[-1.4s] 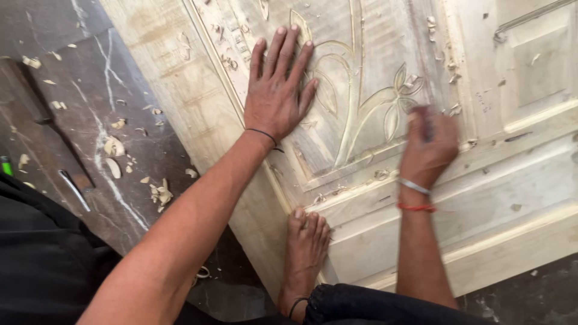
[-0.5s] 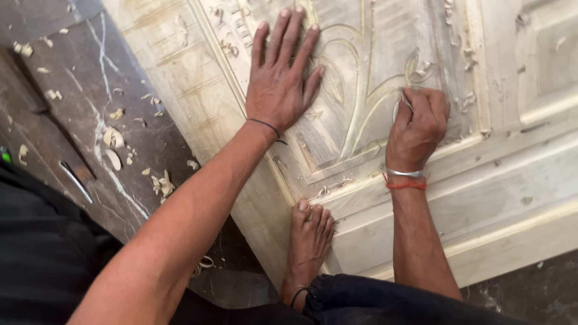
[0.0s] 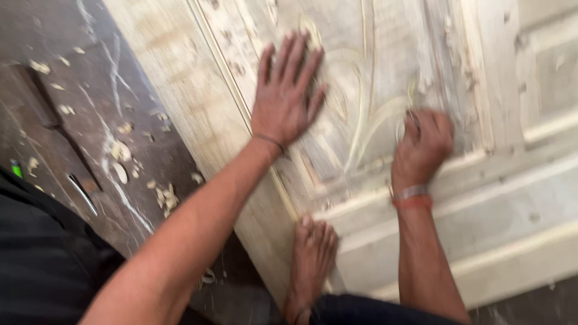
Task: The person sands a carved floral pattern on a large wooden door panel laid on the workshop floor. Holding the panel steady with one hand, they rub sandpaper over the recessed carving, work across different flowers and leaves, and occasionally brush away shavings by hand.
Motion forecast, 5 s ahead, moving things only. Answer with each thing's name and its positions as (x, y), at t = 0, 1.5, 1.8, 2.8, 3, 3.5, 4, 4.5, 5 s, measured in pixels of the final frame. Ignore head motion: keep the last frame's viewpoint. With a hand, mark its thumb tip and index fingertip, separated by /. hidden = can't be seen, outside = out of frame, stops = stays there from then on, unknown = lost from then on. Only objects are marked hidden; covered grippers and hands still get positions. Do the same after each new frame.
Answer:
small folded reddish-brown sandpaper: (413, 118) (403, 132) (402, 129) (401, 140) (398, 129) (398, 120) (399, 117) (405, 125) (403, 134)
left hand: (328, 89)/(320, 48) (319, 79)/(311, 42) (316, 83)/(307, 49) (319, 72)/(312, 34) (318, 69)/(310, 32) (318, 70)/(310, 31) (321, 71)/(312, 30) stops
right hand: (410, 127)/(412, 118) (397, 129)/(400, 137) (393, 130)/(395, 139) (389, 132)/(394, 130) (389, 124)/(393, 122) (390, 123)/(395, 122) (394, 108)/(398, 110) (401, 113)/(405, 112) (396, 116)/(403, 117)

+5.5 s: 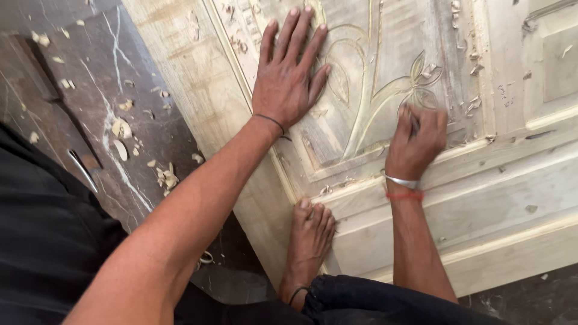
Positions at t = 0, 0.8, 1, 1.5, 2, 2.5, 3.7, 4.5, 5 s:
small folded reddish-brown sandpaper: (412, 120) (423, 151) (442, 111) (417, 120) (412, 116) (414, 120) (415, 120) (432, 115) (416, 111)
left hand: (329, 64)/(323, 22) (326, 71)/(318, 31) (325, 70)/(318, 30) (326, 74)/(318, 37) (326, 79)/(319, 41) (325, 81)/(318, 43) (321, 79)/(314, 42) (317, 78)/(309, 42) (318, 74)/(312, 38)
right hand: (402, 114)/(408, 117) (413, 140)/(419, 137) (437, 115)/(439, 105) (417, 117)/(416, 106) (421, 124)/(416, 112) (422, 125)/(415, 114) (417, 120)/(411, 111) (428, 110)/(429, 113) (416, 114)/(417, 105)

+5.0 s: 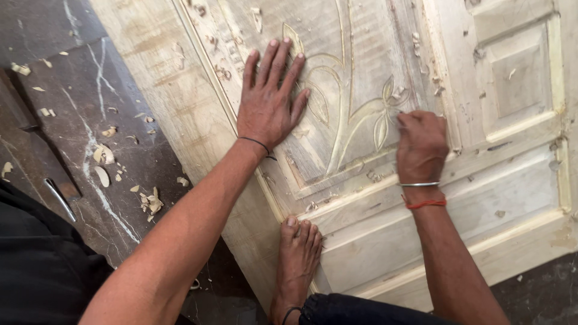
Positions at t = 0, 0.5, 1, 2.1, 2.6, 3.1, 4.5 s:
small folded reddish-brown sandpaper: (401, 122) (403, 128) (409, 119) (423, 117) (419, 115) (417, 110) (413, 108)
right hand: (401, 125)/(402, 117) (404, 129)/(400, 117) (411, 121)/(411, 114) (407, 115)/(414, 112) (404, 114)/(409, 108) (407, 114)/(413, 108) (404, 110)/(409, 102)

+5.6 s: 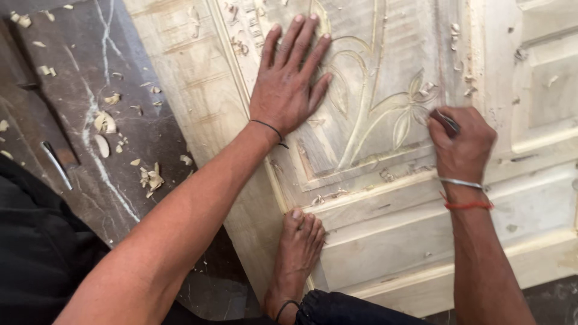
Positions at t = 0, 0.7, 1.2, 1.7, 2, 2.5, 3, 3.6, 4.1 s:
small folded reddish-brown sandpaper: (443, 121) (426, 128) (423, 127) (426, 130) (428, 132) (421, 126) (415, 124) (410, 117) (450, 121)
right hand: (432, 117)/(435, 114) (430, 130)/(427, 123) (430, 131)/(423, 121) (426, 129)/(418, 122) (431, 130)/(422, 122) (429, 128)/(422, 123) (426, 128)/(419, 122) (422, 124)/(416, 112) (441, 122)/(444, 115)

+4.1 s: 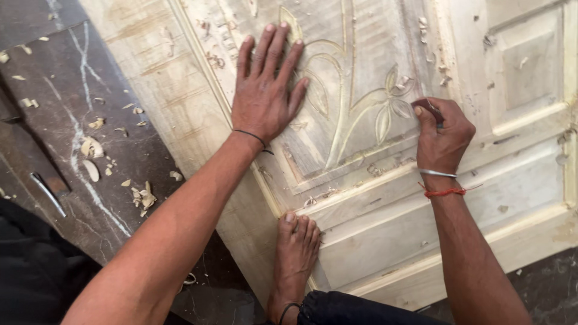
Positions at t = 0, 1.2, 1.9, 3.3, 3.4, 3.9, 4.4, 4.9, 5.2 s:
small folded reddish-brown sandpaper: (428, 110) (423, 122) (418, 108) (404, 103) (403, 106) (400, 113) (410, 114) (410, 111) (421, 114)
right hand: (420, 112)/(422, 105) (414, 112)/(416, 109) (413, 110)/(415, 107) (416, 104)/(407, 98) (413, 108)/(402, 101) (421, 111)/(406, 105) (417, 115)/(408, 105) (409, 115)/(406, 108) (413, 114)/(417, 110)

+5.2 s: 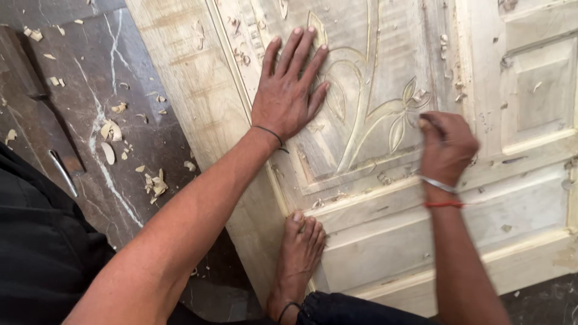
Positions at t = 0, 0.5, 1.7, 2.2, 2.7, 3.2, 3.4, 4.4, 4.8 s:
small folded reddish-brown sandpaper: (433, 125) (427, 137) (419, 131) (456, 134) (440, 112) (387, 138) (362, 122) (400, 90) (407, 84)
left hand: (329, 82)/(325, 44) (330, 84)/(326, 45) (329, 85)/(325, 47) (329, 84)/(324, 48) (327, 85)/(323, 47) (379, 125)/(373, 111) (378, 127)/(366, 138) (402, 103)/(392, 91) (407, 98)/(400, 88)
right hand: (424, 126)/(428, 121) (416, 128)/(418, 121) (417, 127)/(416, 119) (451, 134)/(449, 127) (429, 104)/(437, 113) (392, 129)/(400, 122) (359, 159)/(378, 137) (482, 85)/(496, 85) (485, 84)/(497, 84)

